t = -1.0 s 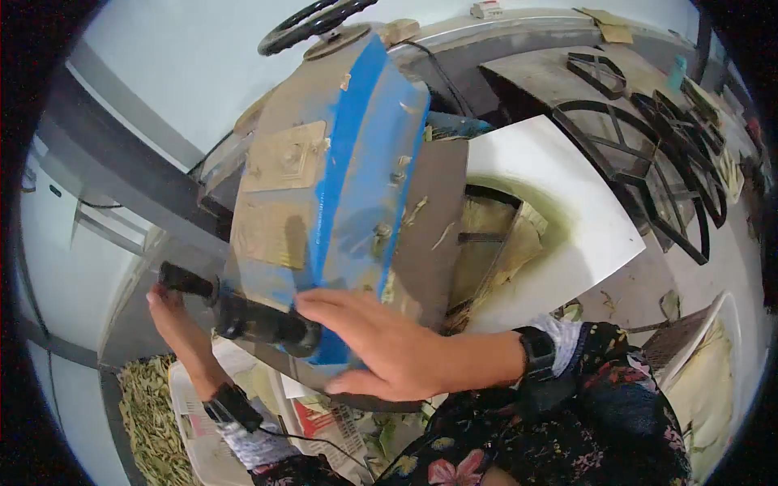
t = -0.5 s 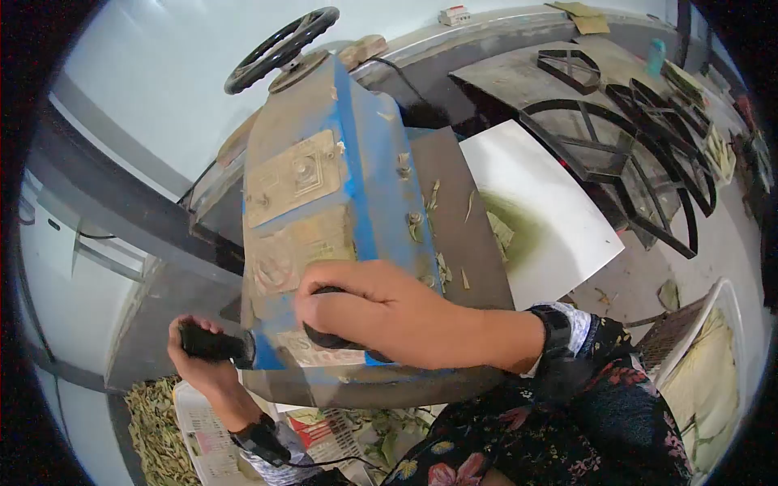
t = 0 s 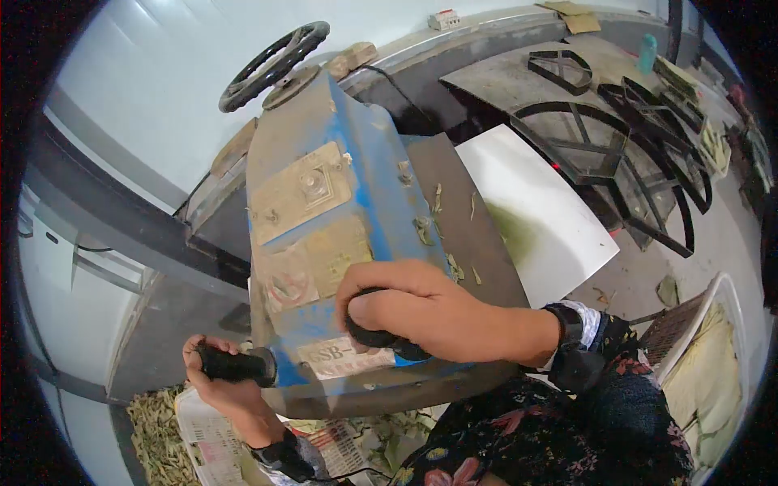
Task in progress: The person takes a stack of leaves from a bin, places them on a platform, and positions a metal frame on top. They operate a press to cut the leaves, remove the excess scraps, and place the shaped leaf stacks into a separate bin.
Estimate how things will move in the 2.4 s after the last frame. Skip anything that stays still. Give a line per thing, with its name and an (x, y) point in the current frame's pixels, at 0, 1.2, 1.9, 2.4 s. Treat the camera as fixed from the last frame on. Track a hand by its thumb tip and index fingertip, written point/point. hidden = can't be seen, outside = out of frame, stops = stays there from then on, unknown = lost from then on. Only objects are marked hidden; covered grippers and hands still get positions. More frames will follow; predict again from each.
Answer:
blue press swing arm: (346, 237) (294, 250) (215, 255) (215, 255)
green leaf stack trimmings: (427, 296) (427, 296) (435, 321) (418, 332)
left hand: (191, 356)/(199, 339) (163, 336)/(170, 328) (391, 361)/(395, 336) (381, 372)/(376, 352)
right hand: (356, 309)/(352, 326) (308, 395)/(280, 340) (428, 220)/(445, 206) (425, 240)/(424, 230)

